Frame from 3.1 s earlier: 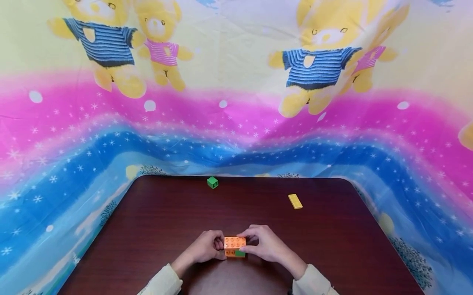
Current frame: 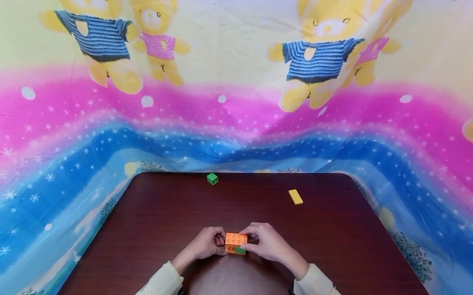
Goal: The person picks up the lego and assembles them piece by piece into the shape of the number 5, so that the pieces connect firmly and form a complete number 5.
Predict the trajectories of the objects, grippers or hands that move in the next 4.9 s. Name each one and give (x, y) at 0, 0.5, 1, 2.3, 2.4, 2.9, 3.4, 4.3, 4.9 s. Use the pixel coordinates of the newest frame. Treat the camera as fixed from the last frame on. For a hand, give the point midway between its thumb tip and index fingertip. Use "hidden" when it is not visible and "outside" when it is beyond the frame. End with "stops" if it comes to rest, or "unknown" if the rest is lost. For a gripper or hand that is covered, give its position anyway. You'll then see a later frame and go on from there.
left hand: (228, 250) (228, 251) (228, 252) (228, 252) (228, 252) (228, 252) (228, 251) (216, 181) (213, 174)

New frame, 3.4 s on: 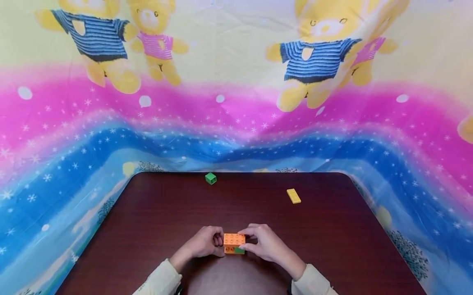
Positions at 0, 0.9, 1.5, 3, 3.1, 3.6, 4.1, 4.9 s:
green square lego brick: (211, 179) (211, 178) (211, 178) (225, 187) stops
left hand: (226, 250) (214, 181) (211, 174) (224, 184) (225, 184) (227, 185) stops

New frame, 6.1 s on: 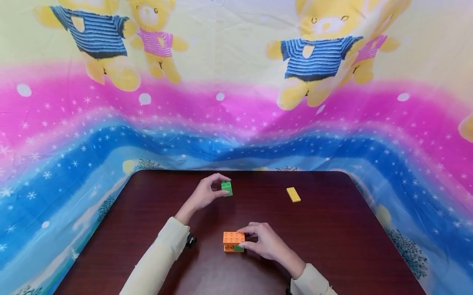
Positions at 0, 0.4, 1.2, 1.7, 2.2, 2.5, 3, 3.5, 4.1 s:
green square lego brick: (227, 188) (224, 194) (222, 211) (221, 218) (223, 225) (225, 229) (227, 233) stops
left hand: (232, 187) (230, 193) (228, 212) (227, 220) (229, 227) (232, 231) (234, 236) stops

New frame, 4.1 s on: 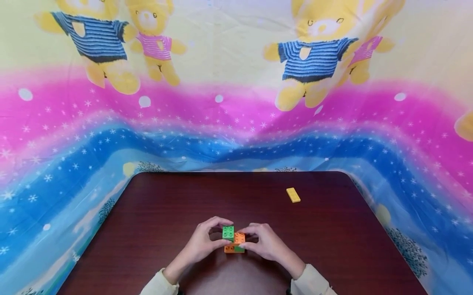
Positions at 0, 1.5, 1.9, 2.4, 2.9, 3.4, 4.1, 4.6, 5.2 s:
right hand: (239, 241) (239, 240) (239, 241) (239, 241) (239, 241) (239, 241) (239, 240) (279, 196) (297, 195)

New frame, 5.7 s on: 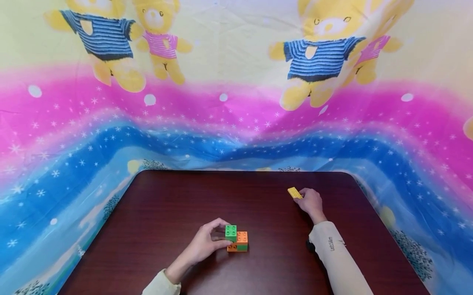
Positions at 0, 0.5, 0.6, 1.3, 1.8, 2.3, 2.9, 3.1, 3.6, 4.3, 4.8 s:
flat yellow lego plate: (295, 193) (294, 194) (294, 194) (276, 197) (262, 202) (252, 209) (241, 223) (240, 226) stops
right hand: (301, 197) (301, 197) (299, 197) (282, 201) (268, 206) (257, 213) (246, 225) (245, 228) (243, 230) stops

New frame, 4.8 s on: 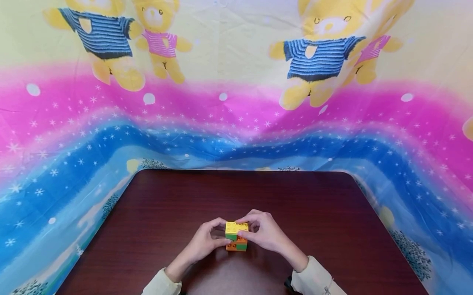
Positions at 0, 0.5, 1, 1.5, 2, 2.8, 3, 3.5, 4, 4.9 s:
right hand: (238, 230) (239, 230) (237, 230) (238, 231) (238, 230) (239, 231) (242, 230) (248, 234) (245, 240) (245, 234)

